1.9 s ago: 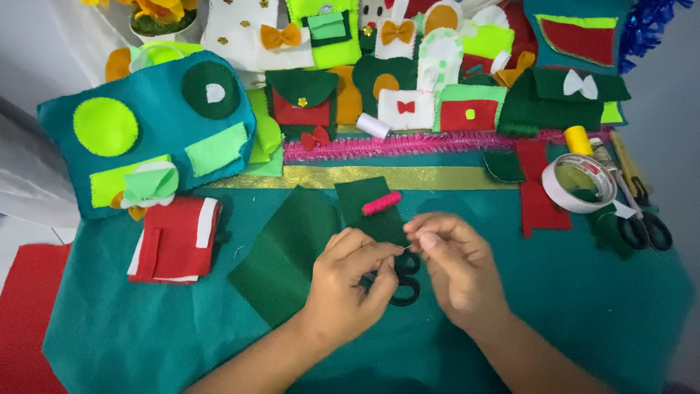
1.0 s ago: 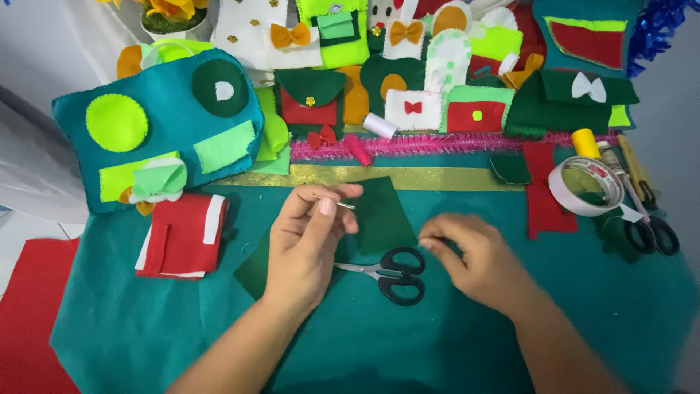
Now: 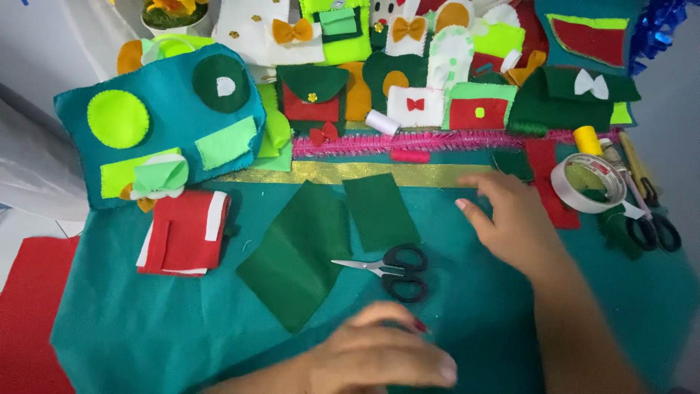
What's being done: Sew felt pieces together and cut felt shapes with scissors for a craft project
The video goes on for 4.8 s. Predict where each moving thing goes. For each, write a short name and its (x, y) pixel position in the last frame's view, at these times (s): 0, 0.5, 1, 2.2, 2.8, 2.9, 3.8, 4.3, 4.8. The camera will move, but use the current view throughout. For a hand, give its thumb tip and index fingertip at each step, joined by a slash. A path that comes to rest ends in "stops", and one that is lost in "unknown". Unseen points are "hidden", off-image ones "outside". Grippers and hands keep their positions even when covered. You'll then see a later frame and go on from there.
small black-handled scissors: (392, 270) (390, 270) (478, 248) (463, 181) stops
sewing needle: (336, 288) (332, 361) (337, 370) hidden (334, 225) hidden hidden hidden hidden
length of thin pink thread: (375, 225) (365, 228) (357, 246) hidden hidden hidden (371, 211) (410, 240) (458, 277)
left hand: outside/(443, 368) (337, 372)/(359, 322) (351, 373)/(361, 325) (333, 389)/(362, 327) (321, 218)/(330, 217) (340, 216)/(348, 215) (267, 179)/(277, 180) (303, 215)/(307, 218) (441, 342)/(440, 347)
right hand: (460, 206)/(458, 182) (403, 292)/(409, 258) (499, 272)/(486, 251) (464, 199)/(476, 173) (475, 195)/(469, 184) (446, 218)/(429, 207) (488, 199)/(489, 186) (401, 276)/(378, 285) (479, 192)/(476, 221)

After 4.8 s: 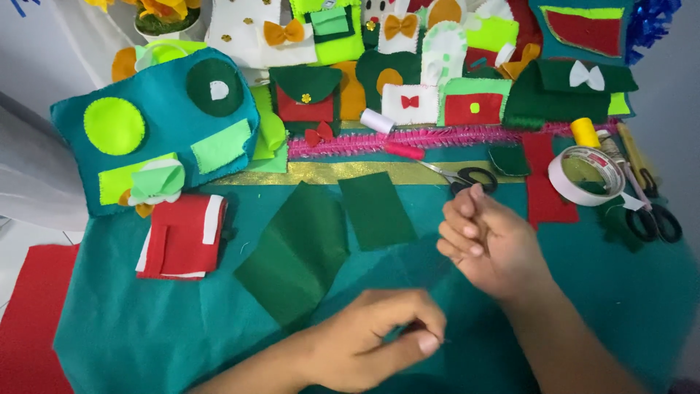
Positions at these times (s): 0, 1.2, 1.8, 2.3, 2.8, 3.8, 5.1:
length of thin pink thread: (453, 274) (402, 246) (399, 261) (398, 254) (422, 229) (411, 274) (408, 269)
left hand: (435, 339)/(435, 344) (396, 251)/(391, 240) (403, 284)/(401, 215) (408, 267)/(407, 274) (395, 246)/(416, 243) (403, 252)/(418, 246) (398, 250)/(414, 242)
right hand: (473, 188)/(470, 217) (408, 238)/(416, 249) (399, 256)/(368, 240) (404, 251)/(371, 232) (464, 205)/(449, 195) (450, 256)/(442, 244) (436, 226)/(426, 224)

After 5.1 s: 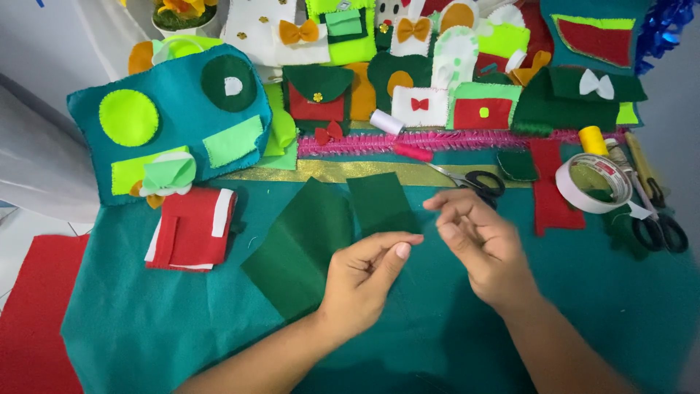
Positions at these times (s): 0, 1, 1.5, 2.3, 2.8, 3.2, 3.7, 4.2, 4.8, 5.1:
small black-handled scissors: (470, 184) (470, 184) (470, 184) (470, 184) (470, 184) (472, 200) (435, 246) (424, 258) stops
length of thin pink thread: (416, 268) (408, 257) (424, 259) (409, 270) (410, 274) (398, 285) stops
left hand: (407, 249)/(422, 241) (408, 248)/(423, 256) (420, 263)/(433, 274) (407, 275)/(409, 226) (403, 245)/(409, 255) (390, 225)/(400, 229) (377, 218)/(388, 222) stops
right hand: (445, 227)/(435, 225) (414, 255)/(400, 242) (429, 243)/(414, 244) (416, 262)/(401, 254) (431, 232)/(418, 213) (480, 215)/(489, 202) (425, 271)/(432, 256) (416, 284)/(422, 272) (413, 282)/(426, 276) (415, 282)/(427, 276)

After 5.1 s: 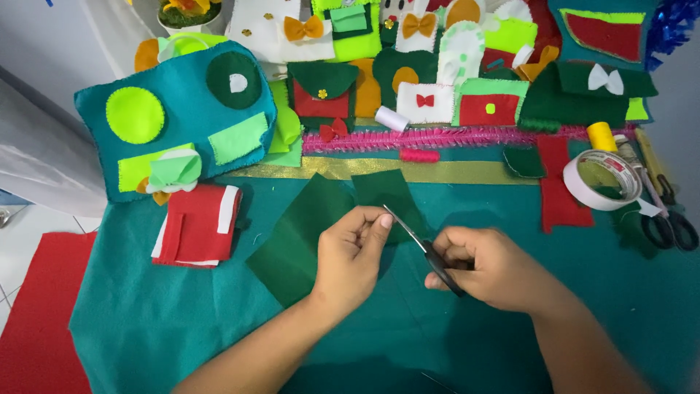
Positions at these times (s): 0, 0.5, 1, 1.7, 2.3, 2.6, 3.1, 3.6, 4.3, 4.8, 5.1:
small black-handled scissors: (429, 253) (447, 228) (478, 195) (483, 199) stops
length of thin pink thread: (399, 285) (399, 284) (401, 284) (438, 244) hidden hidden hidden (429, 265) (424, 252) (420, 251) (414, 259)
left hand: (384, 218)/(395, 222) (382, 218)/(393, 221) (391, 218)/(405, 225) (425, 257)/(433, 257) outside outside (279, 170)/(252, 141) (416, 247)/(441, 275) (410, 242)/(424, 239) (414, 245)/(420, 247) (409, 242)/(409, 240)
right hand: (421, 279)/(432, 273) (437, 257)/(448, 237) (475, 209)/(492, 219) (465, 228)/(459, 230) (644, 165)/(646, 165) (672, 156)/(670, 163) (622, 166)/(615, 168) (443, 246)/(436, 255) (450, 242)/(439, 242) (434, 252)/(424, 252) (434, 249)/(425, 248)

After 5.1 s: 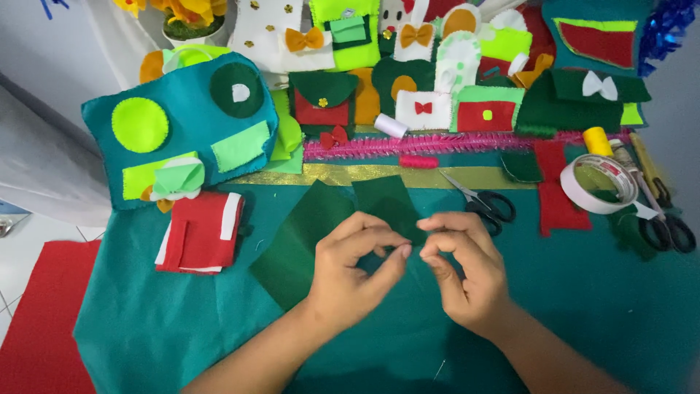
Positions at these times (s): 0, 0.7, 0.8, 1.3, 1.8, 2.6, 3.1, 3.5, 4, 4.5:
length of thin pink thread: (413, 263) (421, 265) (420, 265) (417, 264) (415, 260) (420, 271) (421, 267) (403, 252) (395, 245) (373, 245)
left hand: (408, 246)/(408, 244) (418, 257)/(422, 250) (418, 256)/(421, 251) (411, 252)/(418, 245) (409, 248)/(411, 234) (417, 277)/(434, 240) (416, 266)/(432, 250) (399, 244)/(406, 237) (392, 228)/(395, 231) (350, 195)/(360, 205)
right hand: (433, 252)/(424, 252) (432, 250)/(427, 245) (431, 250)/(426, 247) (426, 248)/(422, 242) (425, 247)/(415, 250) (425, 263)/(408, 261) (418, 263)/(403, 256) (411, 260)/(405, 274) (403, 268)/(404, 284) (389, 286)/(393, 304)

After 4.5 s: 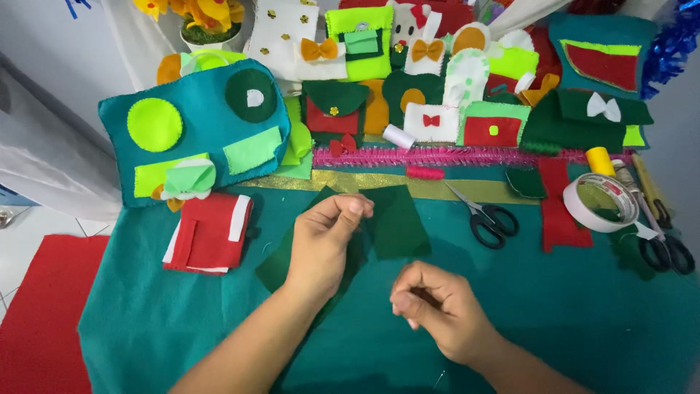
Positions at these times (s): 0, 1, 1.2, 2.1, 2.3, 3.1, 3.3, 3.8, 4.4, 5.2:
length of thin pink thread: (381, 252) (411, 252) (420, 252) (419, 276) (423, 279) (426, 282) (423, 282) (422, 281) (426, 285) (425, 277)
left hand: (360, 202)/(369, 212) (404, 237)/(412, 236) (411, 245)/(420, 240) (420, 254)/(433, 259) (422, 260)/(432, 266) (414, 253)/(421, 282) (410, 248)/(418, 276) (416, 251)/(418, 255) (420, 260)/(422, 255) (422, 268)/(425, 263)
right hand: (395, 293)/(398, 311) (417, 256)/(413, 250) (432, 247)/(424, 237) (481, 225)/(455, 237) (434, 253)/(428, 237) (432, 251)/(432, 251) (421, 251)/(427, 254) (426, 258)/(424, 256) (435, 259)/(427, 256) (428, 267)/(421, 261)

